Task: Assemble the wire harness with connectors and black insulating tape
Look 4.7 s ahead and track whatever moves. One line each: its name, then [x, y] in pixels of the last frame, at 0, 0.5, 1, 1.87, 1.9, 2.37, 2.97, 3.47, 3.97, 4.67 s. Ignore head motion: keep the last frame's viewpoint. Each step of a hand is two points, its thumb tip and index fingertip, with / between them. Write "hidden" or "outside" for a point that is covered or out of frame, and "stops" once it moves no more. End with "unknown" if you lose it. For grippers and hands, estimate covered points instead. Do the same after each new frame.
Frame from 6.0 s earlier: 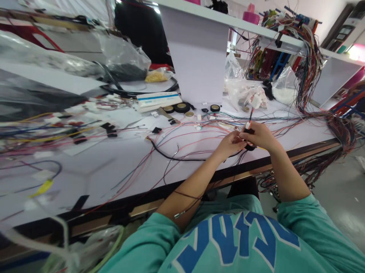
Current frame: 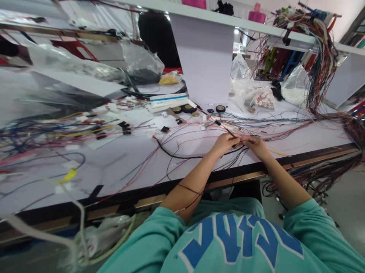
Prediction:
black insulating tape roll: [237, 145] [237, 146] [238, 148] [239, 144] [239, 144] [240, 141] [239, 146] [245, 144] [251, 142] [244, 141]
left hand: [241, 140]/[241, 139] [242, 139]/[244, 141] [238, 140]/[241, 141] [240, 143]/[246, 142] [240, 142]/[246, 141] [243, 131]/[247, 134] [244, 132]/[245, 136] [242, 139]/[242, 142] [245, 135]/[243, 142] [242, 140]/[243, 142]
right hand: [242, 142]/[239, 142] [240, 148]/[239, 139] [244, 146]/[239, 135] [247, 137]/[241, 138] [246, 137]/[240, 137] [245, 138]/[244, 138] [243, 145]/[244, 141] [244, 147]/[234, 142] [249, 145]/[246, 138] [245, 138]/[239, 138]

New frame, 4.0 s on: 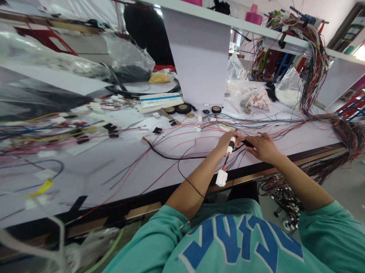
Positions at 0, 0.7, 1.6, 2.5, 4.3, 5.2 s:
black insulating tape roll: [248, 143] [241, 142] [234, 146] [238, 144] [239, 141] [240, 141]
left hand: [242, 136]/[240, 143] [239, 142]/[240, 143] [239, 138]/[238, 141] [241, 144]/[239, 147] [237, 142]/[235, 148] [237, 143]/[235, 147]
right hand: [246, 147]/[243, 139] [242, 139]/[235, 139] [240, 152]/[231, 149] [245, 143]/[237, 140] [238, 144]/[235, 142] [238, 143]/[236, 143]

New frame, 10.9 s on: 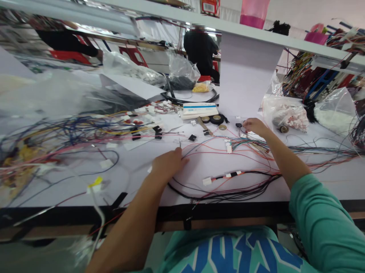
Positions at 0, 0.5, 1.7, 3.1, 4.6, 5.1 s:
thin dark wires with black connector: [242, 127] [245, 120] [304, 105] outside outside outside
left hand: [186, 157]/[180, 156] [187, 157]/[180, 155] [269, 141]/[269, 140] [253, 147]/[257, 151] [282, 158]/[278, 160] [270, 155]/[269, 152]
right hand: [245, 130]/[240, 130] [244, 122]/[244, 122] [300, 99]/[302, 101] outside outside unknown

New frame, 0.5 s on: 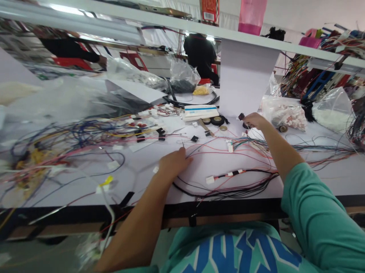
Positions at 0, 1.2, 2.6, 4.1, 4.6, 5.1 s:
thin dark wires with black connector: [245, 121] [301, 105] outside outside outside outside
left hand: [190, 157]/[183, 155] [268, 140]/[268, 139] [253, 147]/[257, 150] [281, 156]/[278, 159] [270, 154]/[269, 151] [293, 154]/[286, 147]
right hand: [244, 123]/[244, 123] [297, 99]/[299, 101] outside outside unknown

